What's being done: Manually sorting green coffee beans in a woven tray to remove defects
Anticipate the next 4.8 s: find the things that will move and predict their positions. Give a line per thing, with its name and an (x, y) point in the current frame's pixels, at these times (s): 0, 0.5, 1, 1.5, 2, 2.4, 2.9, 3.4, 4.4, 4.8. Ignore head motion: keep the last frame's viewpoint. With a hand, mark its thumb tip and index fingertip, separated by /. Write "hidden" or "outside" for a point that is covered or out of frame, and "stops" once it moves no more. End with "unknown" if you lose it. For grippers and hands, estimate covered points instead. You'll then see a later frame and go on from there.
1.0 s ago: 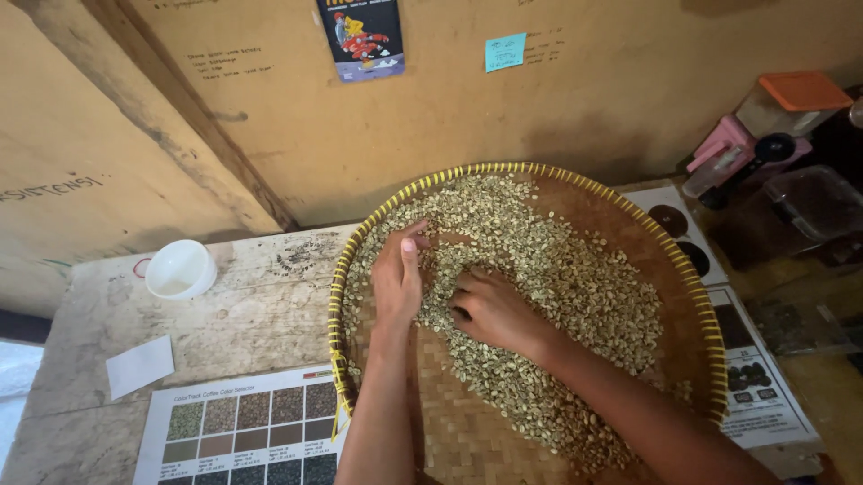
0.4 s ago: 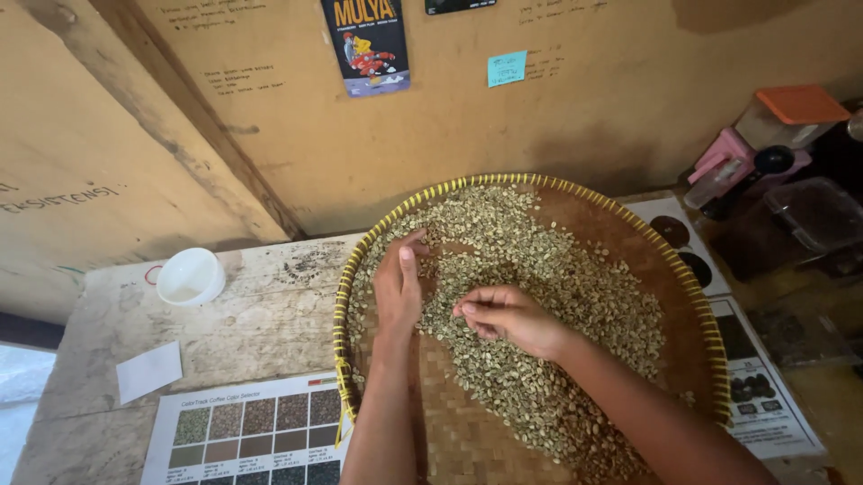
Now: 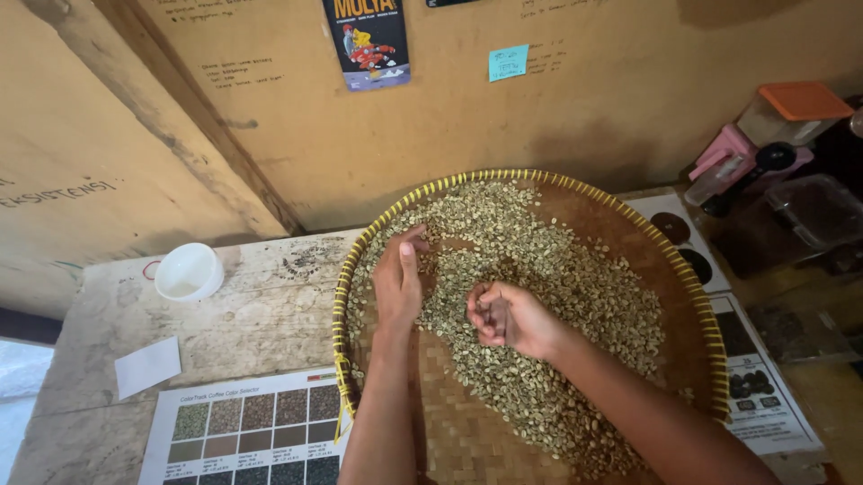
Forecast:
right hand: (483, 297)/(472, 304) (447, 310)/(444, 305) (445, 306)/(441, 304) (446, 307)/(445, 304) (452, 311)/(450, 302) (458, 315)/(453, 300) (466, 311)/(460, 302) (480, 325)/(463, 316) (458, 323)/(460, 322) (472, 292)/(467, 302)

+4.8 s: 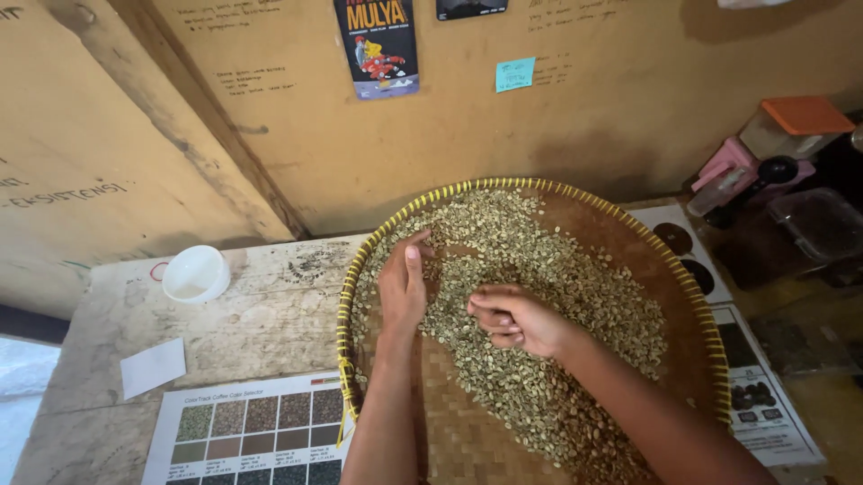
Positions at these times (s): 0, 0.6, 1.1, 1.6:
left hand: (406, 249)/(430, 233) (410, 248)/(429, 232) (428, 250)/(438, 235) (501, 296)/(505, 279)
right hand: (477, 298)/(472, 308) (510, 271)/(511, 273) (542, 310)/(535, 306) (556, 305)/(549, 304)

